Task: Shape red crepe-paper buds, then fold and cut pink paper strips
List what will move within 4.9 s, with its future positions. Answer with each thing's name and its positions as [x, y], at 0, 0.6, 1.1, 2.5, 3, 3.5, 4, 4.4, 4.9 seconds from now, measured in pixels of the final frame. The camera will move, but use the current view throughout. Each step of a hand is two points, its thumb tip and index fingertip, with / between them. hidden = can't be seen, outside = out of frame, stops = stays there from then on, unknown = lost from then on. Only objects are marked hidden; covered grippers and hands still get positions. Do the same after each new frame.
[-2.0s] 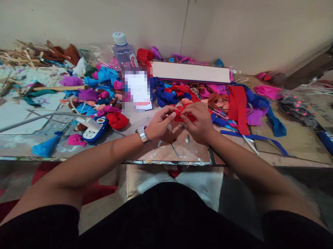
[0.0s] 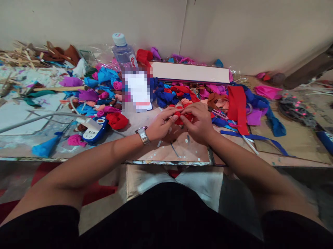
left hand: [180, 117]/[185, 112] [177, 120]/[185, 113] [180, 122]/[182, 118] [178, 113]/[178, 119] [180, 114]/[177, 116] [181, 119]/[180, 114] stops
right hand: [180, 116]/[181, 116] [179, 119]/[178, 115] [181, 117]/[181, 114] [190, 114]/[190, 109] [187, 114]/[188, 110] [179, 118]/[180, 115] stops

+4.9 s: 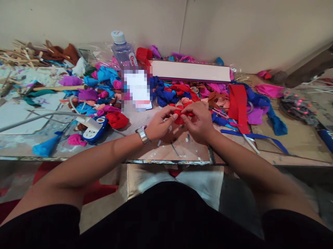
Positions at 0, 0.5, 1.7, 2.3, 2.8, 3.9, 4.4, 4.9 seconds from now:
left hand: [179, 115]/[181, 114] [180, 115]/[183, 114] [180, 119]/[183, 116] [177, 113]/[177, 110] [177, 113]/[179, 109] [180, 118]/[182, 111] [179, 115]/[178, 112] [177, 113]/[176, 109]
right hand: [181, 116]/[182, 115] [180, 116]/[183, 115] [180, 117]/[176, 112] [180, 115]/[180, 112] [177, 120]/[180, 115] [180, 116]/[182, 116] [180, 116]/[181, 116] [179, 117]/[180, 112]

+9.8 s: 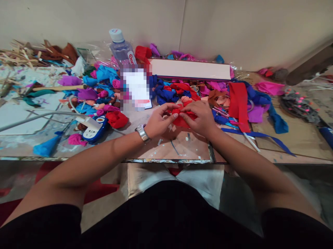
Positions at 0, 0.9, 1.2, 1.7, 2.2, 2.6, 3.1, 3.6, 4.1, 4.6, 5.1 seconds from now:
left hand: [180, 115]/[179, 109] [179, 114]/[179, 109] [181, 116]/[180, 110] [181, 116]/[177, 107] [178, 111]/[172, 112] [178, 109]/[173, 114] [181, 115]/[178, 108] [180, 115]/[179, 112] [179, 115]/[178, 111] stops
right hand: [180, 114]/[181, 113] [181, 113]/[182, 114] [180, 114]/[182, 113] [178, 119]/[174, 111] [181, 114]/[183, 108] [182, 114]/[185, 107] [178, 118]/[180, 109] [177, 118]/[184, 111] [178, 118]/[181, 114] stops

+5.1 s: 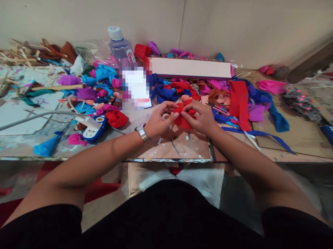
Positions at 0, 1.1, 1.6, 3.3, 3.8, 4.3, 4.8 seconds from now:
red crepe-paper bud: [181, 117] [180, 117] [179, 114] [183, 99] [184, 97] [185, 107] [180, 109]
left hand: [180, 114]/[177, 108] [180, 113]/[174, 108] [180, 113]/[174, 108] [172, 105]/[170, 104] [174, 106]/[171, 105] [176, 107]/[174, 103] [177, 113]/[177, 107]
right hand: [181, 113]/[183, 114] [180, 115]/[179, 111] [178, 116]/[180, 116] [176, 117]/[180, 107] [183, 109]/[189, 112] [206, 97]/[197, 92] [180, 115]/[182, 116]

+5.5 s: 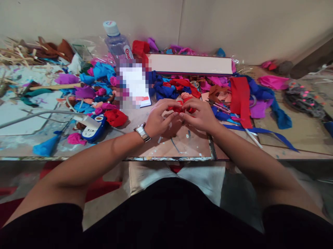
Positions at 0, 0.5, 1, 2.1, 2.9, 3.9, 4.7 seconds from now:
left hand: [179, 112]/[181, 107] [180, 113]/[182, 107] [180, 113]/[182, 107] [178, 113]/[181, 103] [180, 115]/[180, 101] [182, 116]/[179, 107] [177, 109]/[174, 104]

